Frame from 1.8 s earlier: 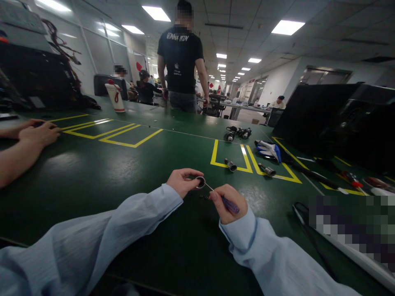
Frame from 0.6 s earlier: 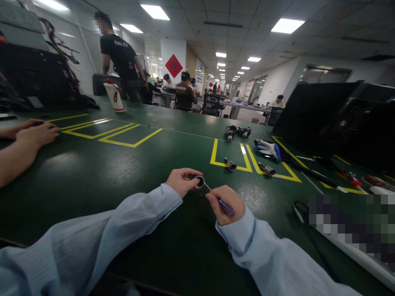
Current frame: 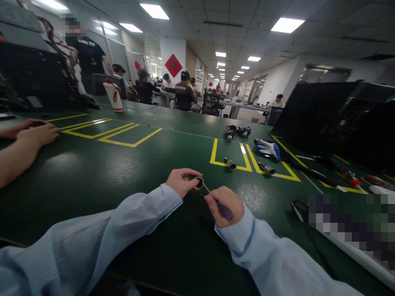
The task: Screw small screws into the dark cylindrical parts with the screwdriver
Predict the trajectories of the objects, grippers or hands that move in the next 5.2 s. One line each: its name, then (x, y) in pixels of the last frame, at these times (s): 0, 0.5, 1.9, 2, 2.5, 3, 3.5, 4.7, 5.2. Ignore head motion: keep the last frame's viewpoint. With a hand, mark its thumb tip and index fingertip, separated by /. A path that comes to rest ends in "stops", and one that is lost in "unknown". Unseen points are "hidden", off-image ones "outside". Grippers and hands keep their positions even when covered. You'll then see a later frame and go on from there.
purple-handled screwdriver: (219, 204) (228, 188) (223, 201) (221, 202) (226, 190) (230, 189) (230, 191) (223, 201) (227, 183)
dark cylindrical part with shaft: (198, 183) (198, 178) (199, 181) (199, 181) (197, 176) (198, 176) (201, 178) (199, 179) (197, 162)
left hand: (203, 181)/(203, 176) (199, 176)/(199, 171) (203, 182)/(202, 173) (203, 182)/(202, 174) (197, 175)/(197, 169) (196, 178)/(198, 169) (199, 179)/(200, 171) (200, 178)/(201, 172) (199, 166)/(201, 159)
right hand: (211, 198)/(208, 203) (220, 175)/(222, 192) (210, 196)/(209, 204) (209, 197)/(208, 204) (217, 178)/(218, 194) (216, 179)/(220, 195) (221, 183)/(217, 194) (211, 195)/(209, 203) (219, 176)/(216, 185)

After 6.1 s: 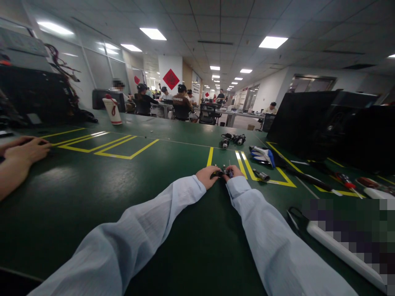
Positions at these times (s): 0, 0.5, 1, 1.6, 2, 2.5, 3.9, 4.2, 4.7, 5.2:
purple-handled screwdriver: (230, 172) (232, 170) (211, 186) (211, 187) (220, 191) (224, 196) (218, 193) (213, 198) (206, 203) (217, 196)
dark cylindrical part with shaft: (218, 173) (217, 172) (202, 157) stops
dark cylindrical part with shaft: (228, 173) (228, 169) (203, 184) (197, 194) (194, 193) (191, 185) (190, 183) (190, 184) (187, 187) (187, 187)
left hand: (217, 178)/(222, 171) (216, 179)/(219, 167) (200, 195)/(202, 182) (193, 201)/(197, 191) (191, 198)/(195, 188) (191, 191)/(190, 183) (190, 185)/(190, 176) (191, 187)/(191, 177) (192, 187)/(189, 180) (191, 187)/(188, 181)
right hand: (224, 175)/(225, 170) (223, 171)/(227, 167) (200, 190)/(205, 183) (204, 187)/(204, 188) (213, 181)/(212, 192) (217, 178)/(218, 196) (214, 182)/(211, 197) (204, 187)/(202, 201) (198, 195)/(196, 206) (211, 184)/(209, 200)

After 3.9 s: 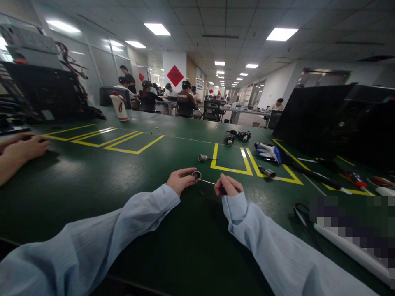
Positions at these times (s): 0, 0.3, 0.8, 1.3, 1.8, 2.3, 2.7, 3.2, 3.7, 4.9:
purple-handled screwdriver: (224, 186) (219, 190) (213, 195) (224, 189) (211, 196) (209, 197) (207, 200) (209, 198) (210, 196) (221, 184)
right hand: (221, 175)/(217, 190) (210, 180)/(208, 193) (205, 187)/(203, 198) (218, 177)/(216, 192) (203, 189)/(202, 198) (199, 192)/(199, 199) (199, 193)/(200, 201) (201, 191)/(200, 200) (203, 187)/(201, 199) (210, 176)/(216, 191)

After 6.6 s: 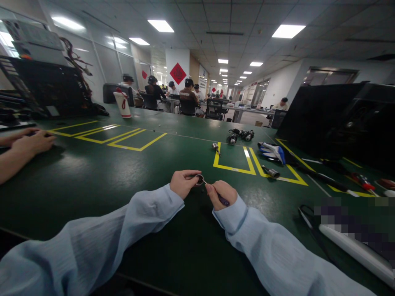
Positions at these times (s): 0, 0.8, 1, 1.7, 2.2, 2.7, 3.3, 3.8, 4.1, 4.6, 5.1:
purple-handled screwdriver: (217, 195) (226, 188) (223, 189) (226, 186) (218, 192) (217, 193) (222, 192) (226, 178) (227, 171) (220, 173) (217, 174)
dark cylindrical part with shaft: (199, 180) (196, 178) (197, 179) (198, 178) (200, 179) (199, 181) (193, 173) (194, 161) (196, 161) (198, 166) (197, 167)
left hand: (201, 179)/(203, 173) (200, 177)/(201, 173) (199, 178)/(201, 173) (199, 179)/(200, 172) (201, 181)/(200, 175) (199, 180)/(203, 174) (195, 173)/(194, 167) (199, 166)/(196, 158) (204, 166)/(198, 159) (206, 172)/(200, 170) (206, 170)/(200, 169)
right hand: (208, 187)/(208, 198) (218, 174)/(220, 193) (215, 176)/(218, 193) (218, 175)/(219, 192) (208, 184)/(209, 197) (207, 186)/(209, 199) (213, 182)/(213, 195) (221, 168)/(221, 176) (222, 163)/(223, 170) (217, 165)/(214, 173) (213, 167)/(209, 172)

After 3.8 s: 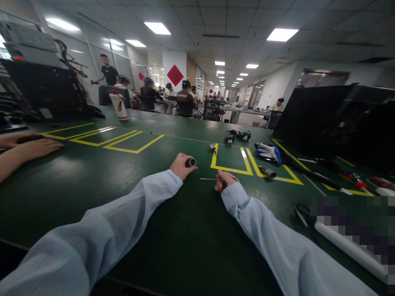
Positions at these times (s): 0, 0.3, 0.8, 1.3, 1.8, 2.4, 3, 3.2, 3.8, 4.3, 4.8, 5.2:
purple-handled screwdriver: (223, 179) (224, 172) (217, 174) (214, 175) stops
dark cylindrical part with shaft: (191, 163) (193, 163) (195, 168) stops
left hand: (197, 167)/(194, 160) (202, 167)/(195, 160) (203, 173)/(197, 172) (203, 172)/(197, 171) (202, 171)/(197, 170) (203, 173)/(198, 172) (203, 173)/(198, 172) (203, 173)/(198, 172) (203, 172)/(197, 171) (203, 172)/(197, 171) (203, 176)/(198, 174) (202, 176)/(198, 174)
right hand: (218, 169)/(218, 177) (219, 164)/(220, 171) (214, 166)/(211, 175) (210, 169)/(206, 174) (209, 170)/(206, 174) (209, 170)/(206, 174) (212, 168)/(208, 174) (211, 168)/(207, 175) (211, 169)/(207, 175) (210, 169)/(207, 175) (207, 173)/(204, 180) (209, 169)/(207, 177)

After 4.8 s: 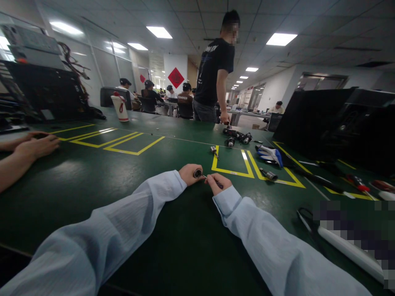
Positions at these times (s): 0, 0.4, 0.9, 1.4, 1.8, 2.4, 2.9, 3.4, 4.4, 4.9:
dark cylindrical part with shaft: (197, 173) (197, 173) (197, 173) (196, 172) (197, 174) (197, 173) (196, 172) (196, 172) (195, 170) (193, 166)

